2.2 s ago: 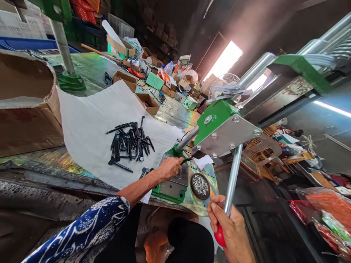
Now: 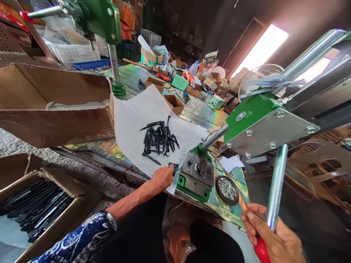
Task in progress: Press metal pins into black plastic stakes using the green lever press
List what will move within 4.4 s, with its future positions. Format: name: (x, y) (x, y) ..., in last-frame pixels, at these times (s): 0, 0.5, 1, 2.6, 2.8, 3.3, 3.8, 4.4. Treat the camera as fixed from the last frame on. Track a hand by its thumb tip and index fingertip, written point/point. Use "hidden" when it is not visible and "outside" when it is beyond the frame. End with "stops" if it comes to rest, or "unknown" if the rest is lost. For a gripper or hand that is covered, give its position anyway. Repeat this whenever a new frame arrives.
metal press lever with red knob: (275, 193) (308, 211) (339, 230) stops
black plastic stake: (152, 158) (156, 159) (160, 152) (175, 168) (184, 178) (191, 187) (190, 189) (196, 176)
small metal pin: hidden hidden hidden hidden (205, 194) (200, 196) (198, 193) hidden
left hand: (171, 177)/(171, 171) (150, 160)/(154, 162) (159, 153)/(156, 152) (177, 174)/(177, 170) (186, 180)/(185, 179) (188, 185)/(190, 187) (196, 186)/(188, 187) (204, 183)/(200, 181)
right hand: (243, 208)/(248, 205) (292, 233)/(268, 224) (234, 196)/(232, 198) (226, 192)/(226, 196) (209, 191)/(208, 194) (206, 193)/(203, 196) (203, 192)/(200, 196) (206, 187)/(204, 191)

